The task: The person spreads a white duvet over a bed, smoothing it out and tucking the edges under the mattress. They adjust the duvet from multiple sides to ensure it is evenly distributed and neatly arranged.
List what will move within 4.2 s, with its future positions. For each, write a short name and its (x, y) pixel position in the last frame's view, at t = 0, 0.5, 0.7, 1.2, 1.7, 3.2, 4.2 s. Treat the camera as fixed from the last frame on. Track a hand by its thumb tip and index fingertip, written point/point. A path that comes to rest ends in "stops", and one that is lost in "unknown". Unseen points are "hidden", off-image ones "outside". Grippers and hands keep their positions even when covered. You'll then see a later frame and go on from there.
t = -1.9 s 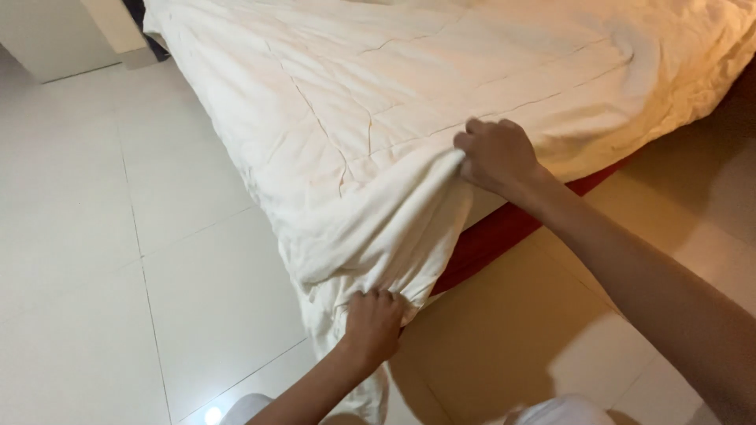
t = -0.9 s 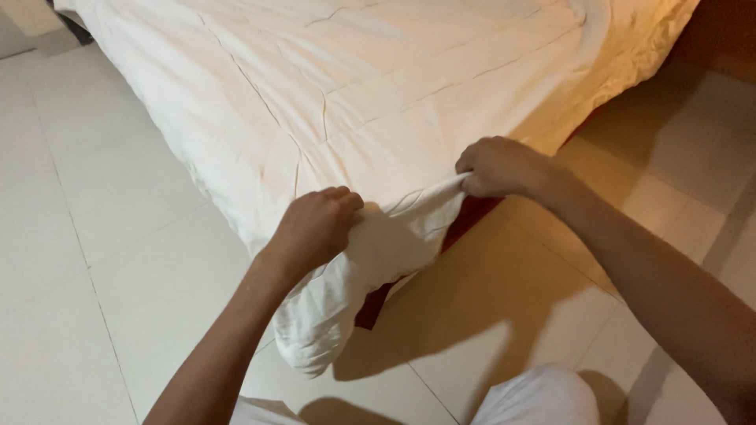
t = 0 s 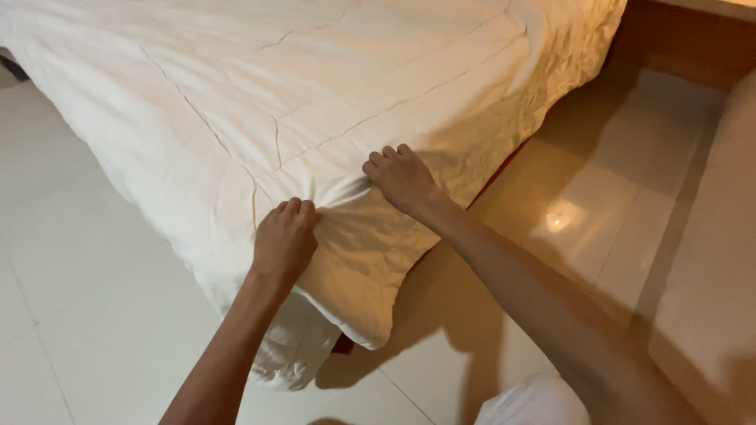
white quilted duvet: (319, 94) (325, 77) (324, 68) (322, 69) (310, 24) (307, 67) (307, 67)
left hand: (311, 220)/(310, 217) (302, 208)/(294, 213) (313, 203)/(297, 218) (338, 216)/(311, 195) (326, 189)/(315, 187) outside outside
right hand: (383, 174)/(376, 169) (369, 173)/(363, 165) (367, 176)/(363, 169) (371, 178)/(371, 171) (380, 150)/(376, 146) outside outside

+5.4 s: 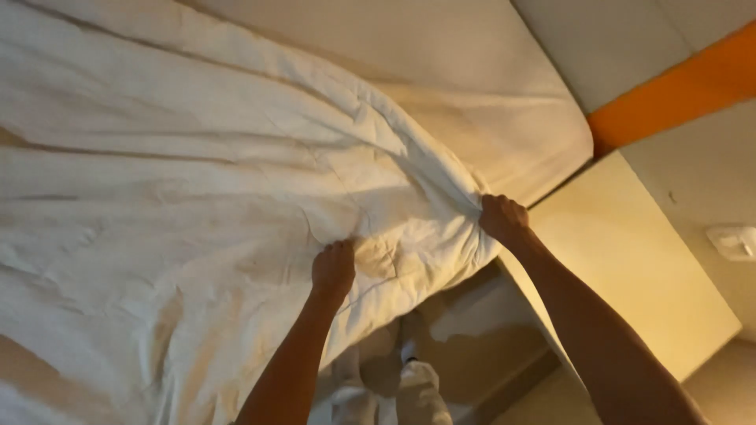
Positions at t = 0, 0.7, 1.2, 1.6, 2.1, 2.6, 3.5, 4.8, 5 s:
white quilted duvet: (189, 213) (228, 229) (218, 217) (218, 225) (247, 212) (256, 204) (216, 220) (54, 187) (24, 205)
left hand: (347, 261)/(346, 254) (312, 235)/(307, 225) (336, 210)/(314, 184) (295, 202)/(293, 196) (396, 188)/(402, 149) (427, 159)/(449, 134) (358, 166)/(338, 117) (100, 251)/(28, 228) (35, 339)/outside
right hand: (484, 215)/(486, 208) (454, 165)/(455, 159) (488, 193)/(495, 185) (458, 145)/(472, 138) (467, 161)/(487, 121) (482, 181)/(493, 173) (421, 140)/(420, 100) (195, 144)/(126, 90) (149, 184)/(114, 166)

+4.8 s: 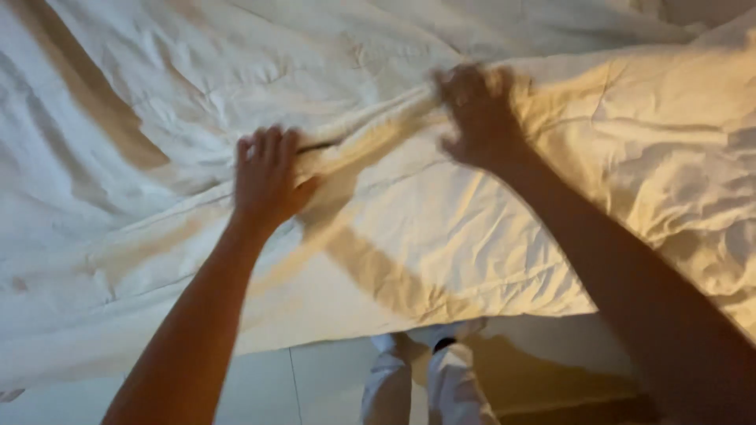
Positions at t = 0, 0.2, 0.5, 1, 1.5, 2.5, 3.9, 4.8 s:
white quilted duvet: (343, 118) (305, 117) (290, 99) (283, 98) (213, 115) (123, 134) (2, 177) (335, 72)
left hand: (320, 181)/(296, 135) (234, 218)/(206, 193) (156, 189)/(159, 176) (221, 163)/(205, 133) (58, 213)/(35, 183) (73, 137)/(55, 113) outside outside
right hand: (443, 141)/(440, 73) (385, 151)/(373, 123) (403, 115)/(397, 112) (447, 109)/(439, 47) (289, 178)/(269, 124) (241, 86)/(244, 82) (20, 241)/outside outside

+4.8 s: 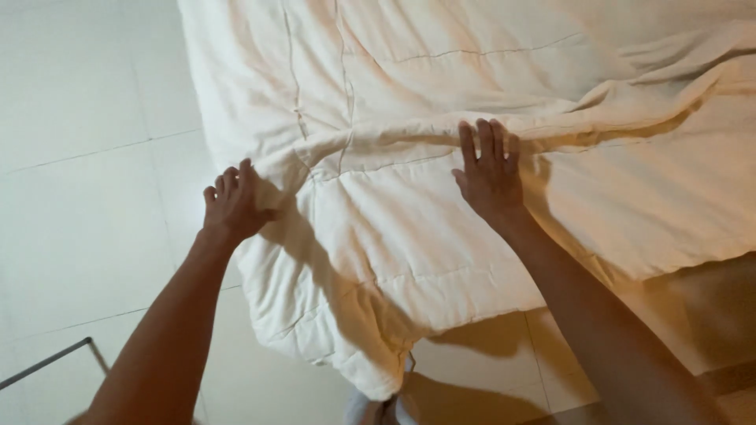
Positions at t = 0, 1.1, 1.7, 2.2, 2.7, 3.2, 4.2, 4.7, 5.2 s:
left hand: (283, 218)/(245, 161) (274, 161)/(263, 117) (212, 47)/outside outside outside outside outside outside outside
right hand: (454, 175)/(464, 124) (329, 137)/(356, 124) (263, 52)/(302, 44) outside outside outside outside outside outside

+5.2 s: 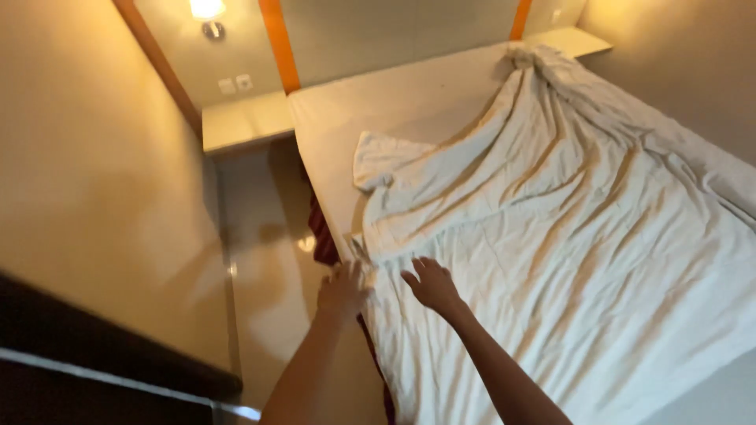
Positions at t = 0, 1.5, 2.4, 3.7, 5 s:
white quilted duvet: (555, 224) (555, 224) (555, 224) (535, 242) (506, 241)
left hand: (371, 291)/(356, 261) (360, 181)/(370, 161) (380, 173)/(389, 161) (373, 199)/(373, 201) (379, 178)/(380, 176)
right hand: (403, 275)/(415, 260) (388, 186)/(402, 191) (389, 181)/(400, 176) (390, 194)/(391, 198) (370, 173)/(384, 173)

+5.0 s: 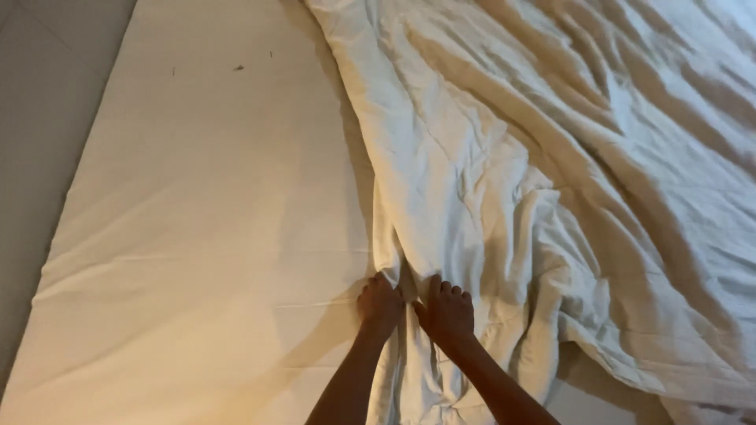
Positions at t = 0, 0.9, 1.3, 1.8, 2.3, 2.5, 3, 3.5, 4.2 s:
white quilted duvet: (567, 189) (513, 189) (504, 167) (492, 171) (478, 198) (472, 205) (481, 189) (470, 186) (449, 195)
left hand: (399, 287)/(382, 281) (316, 277)/(313, 268) (342, 275)/(341, 270) (325, 298)/(324, 273) (331, 266)/(328, 254) (282, 266)/(274, 275) (318, 239)/(304, 236) (292, 256)/(278, 239) (278, 241)/(271, 250)
right hand: (414, 306)/(436, 282) (364, 243)/(361, 223) (359, 241)/(352, 231) (321, 243)/(337, 225) (338, 223)/(359, 225) (332, 229)/(354, 219) (328, 217)/(331, 211) (325, 221)/(324, 194) (314, 222)/(317, 215)

